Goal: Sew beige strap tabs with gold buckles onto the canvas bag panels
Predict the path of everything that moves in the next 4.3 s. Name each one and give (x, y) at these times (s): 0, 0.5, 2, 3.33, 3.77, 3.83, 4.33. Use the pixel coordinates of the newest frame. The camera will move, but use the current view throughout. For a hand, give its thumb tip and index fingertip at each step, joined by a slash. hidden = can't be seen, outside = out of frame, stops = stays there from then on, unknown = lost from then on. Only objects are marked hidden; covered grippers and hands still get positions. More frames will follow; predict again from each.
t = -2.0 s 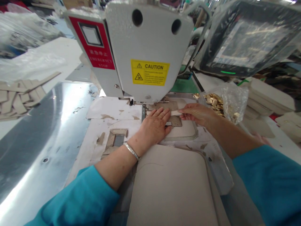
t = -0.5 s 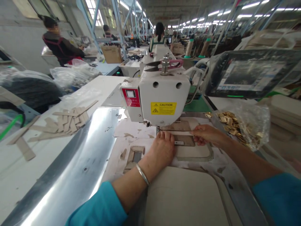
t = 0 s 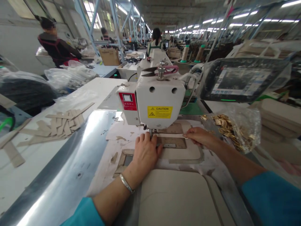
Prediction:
beige canvas bag panel: (178, 144) (163, 144) (183, 141) (230, 147) hidden hidden hidden
beige canvas bag panel: (178, 202) (178, 202) (178, 202) outside outside outside (221, 219)
beige strap tab: (170, 136) (155, 135) (175, 133) (224, 143) hidden hidden hidden
gold buckle: (185, 136) (169, 135) (189, 133) hidden hidden hidden hidden
left hand: (162, 145)/(156, 138) (146, 144)/(141, 138) (160, 148)/(159, 140) (181, 181)/(184, 187) (183, 183)/(184, 189) (182, 182)/(184, 189) (189, 180)/(185, 174)
right hand: (184, 135)/(188, 138) (169, 135)/(172, 137) (188, 132)/(191, 134) (270, 161)/(272, 163) (300, 216)/(283, 175) (258, 206)/(243, 171) (236, 175)/(229, 169)

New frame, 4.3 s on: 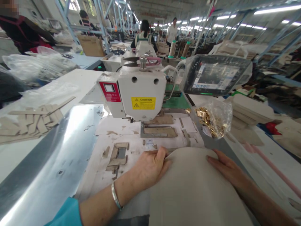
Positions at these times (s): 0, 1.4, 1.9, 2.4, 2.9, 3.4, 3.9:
beige canvas bag panel: (193, 188) hidden hidden (167, 133) stops
left hand: (171, 164)/(168, 159) (168, 168)/(156, 150) (168, 168)/(157, 149) (165, 164)/(157, 150) (164, 162)/(158, 151) stops

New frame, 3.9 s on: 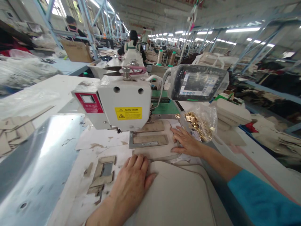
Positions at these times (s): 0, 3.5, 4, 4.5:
right hand: (172, 151)/(175, 143) (182, 120)/(181, 118) (180, 119)/(178, 116) (180, 116)/(176, 117)

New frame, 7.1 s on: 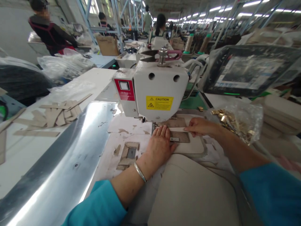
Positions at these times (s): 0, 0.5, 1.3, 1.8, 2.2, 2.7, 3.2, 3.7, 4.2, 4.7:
beige canvas bag panel: (181, 137) (181, 137) (181, 137) (181, 137) (181, 137) (181, 137) (181, 137) (181, 135) (177, 137) (159, 136)
beige strap tab: (176, 129) (175, 129) (179, 128) (179, 128) (179, 128) (179, 129) (172, 129) (173, 129) (170, 129) (153, 128)
gold buckle: hidden hidden (185, 129) (190, 129) (189, 130) (187, 130) (188, 129) (189, 132) (186, 129) (170, 129)
left hand: (176, 143)/(169, 128) (172, 145)/(169, 128) (183, 141)/(181, 129) (182, 141)/(179, 126) (182, 141)/(180, 127) (181, 141)/(180, 128) (174, 141)/(173, 131) (168, 141)/(165, 135) (160, 137)/(155, 131) (145, 137)/(139, 131)

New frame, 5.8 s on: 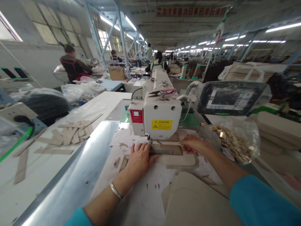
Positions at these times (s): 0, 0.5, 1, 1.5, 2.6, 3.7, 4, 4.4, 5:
beige canvas bag panel: (173, 150) (182, 150) (182, 154) (181, 150) hidden hidden hidden hidden hidden
beige canvas bag panel: (202, 205) (207, 214) (212, 223) outside outside (214, 162) (192, 154) (183, 153) (181, 154)
beige strap tab: (166, 143) (175, 144) (174, 147) (174, 144) hidden hidden hidden hidden hidden
gold buckle: (182, 146) (189, 146) (191, 150) (194, 144) hidden hidden hidden hidden hidden
left hand: (155, 156)/(152, 147) (167, 166)/(168, 163) (183, 178)/(183, 177) (196, 200)/(197, 194) (194, 194)/(197, 191) (210, 213)/(199, 185) (206, 210)/(190, 175) (194, 198)/(177, 170) (192, 192)/(180, 179)
right hand: (180, 144)/(181, 144) (187, 144)/(188, 144) (188, 148)/(190, 148) (192, 145)/(191, 146) unknown

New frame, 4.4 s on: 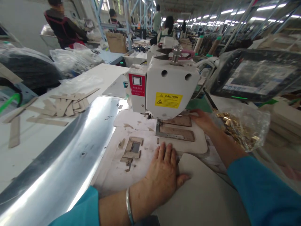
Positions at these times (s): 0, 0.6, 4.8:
left hand: (190, 177)/(175, 151) (189, 172)/(177, 159) unknown
right hand: (190, 115)/(190, 111) (205, 162)/(198, 153) (197, 136)/(196, 133)

